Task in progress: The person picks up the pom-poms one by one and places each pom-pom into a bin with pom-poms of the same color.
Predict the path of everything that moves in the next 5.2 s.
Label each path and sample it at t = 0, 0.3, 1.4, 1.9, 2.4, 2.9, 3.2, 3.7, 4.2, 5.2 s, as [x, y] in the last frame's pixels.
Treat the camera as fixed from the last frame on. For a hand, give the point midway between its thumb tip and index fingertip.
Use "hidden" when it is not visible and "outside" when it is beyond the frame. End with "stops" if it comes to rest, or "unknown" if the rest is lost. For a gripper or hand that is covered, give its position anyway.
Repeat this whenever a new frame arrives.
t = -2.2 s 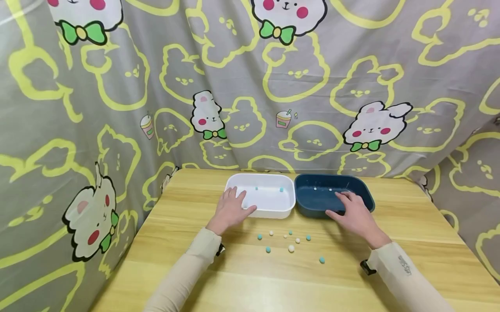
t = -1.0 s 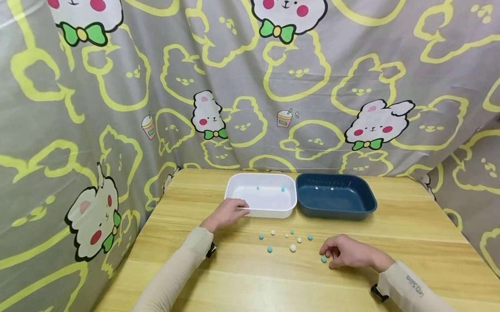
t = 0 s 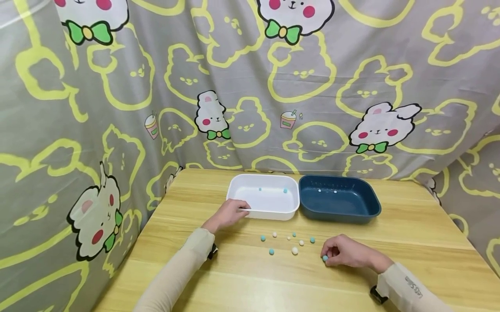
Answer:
light blue pom-pom: [325, 258] [322, 251] [313, 217] [308, 208] [300, 200] [295, 199] [292, 199] [291, 198] [290, 194] [277, 209]
right hand: [325, 263] [323, 255] [313, 220] [307, 211] [301, 204] [296, 202] [293, 202] [291, 200] [291, 196] [291, 194]

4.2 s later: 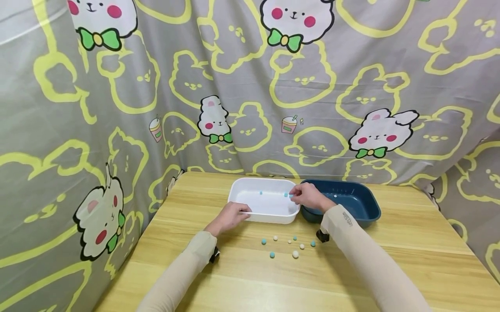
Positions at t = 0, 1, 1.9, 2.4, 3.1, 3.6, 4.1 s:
light blue pom-pom: [291, 197] [277, 212] stops
right hand: [291, 199] [292, 197] [313, 217] [322, 237] [317, 249] stops

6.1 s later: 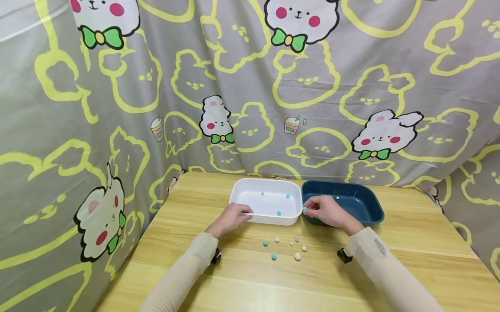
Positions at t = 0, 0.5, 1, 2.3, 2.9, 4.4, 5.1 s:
light blue pom-pom: [305, 209] [297, 205] [293, 205] [292, 199] [292, 197] [274, 215] [274, 215]
right hand: [305, 213] [298, 209] [293, 209] [292, 202] [291, 199] [300, 223] [302, 243]

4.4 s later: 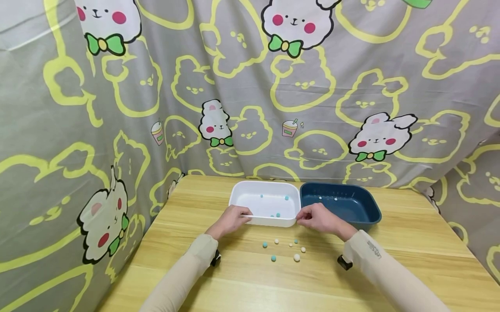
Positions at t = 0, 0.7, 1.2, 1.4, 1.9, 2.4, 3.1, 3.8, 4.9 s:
small light blue pom-pom: [296, 242] [296, 242] [296, 242] [296, 242] [298, 241] [301, 237] [303, 227] [300, 216] [289, 214]
right hand: [299, 223] [300, 244] [297, 245] [297, 245] [299, 245] [302, 242] [304, 230] [301, 219] [288, 217]

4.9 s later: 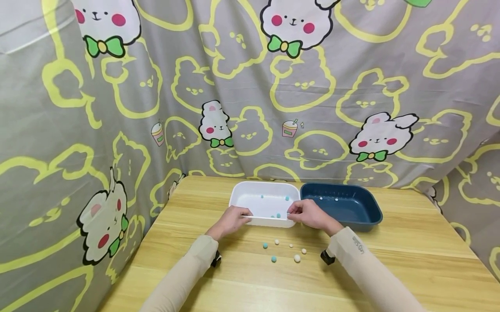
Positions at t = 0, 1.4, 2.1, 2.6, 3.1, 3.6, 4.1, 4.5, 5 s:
small light blue pom-pom: [289, 215] [286, 204] [286, 202] [286, 200] [281, 213] stops
right hand: [288, 218] [286, 207] [286, 204] [285, 201] [286, 202] [288, 211] [283, 235] [277, 251] [274, 263]

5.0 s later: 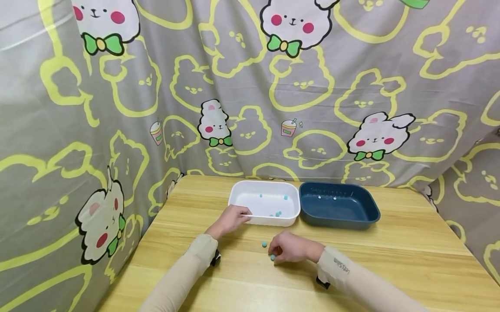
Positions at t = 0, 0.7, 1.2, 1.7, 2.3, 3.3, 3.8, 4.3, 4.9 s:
light blue pom-pom: [273, 257] [272, 257] [273, 257] [275, 252] [284, 238] [292, 218] [292, 211] [293, 207] [293, 204]
right hand: [273, 261] [273, 262] [274, 263] [276, 258] [283, 241] [291, 221] [291, 214] [293, 209] [293, 206]

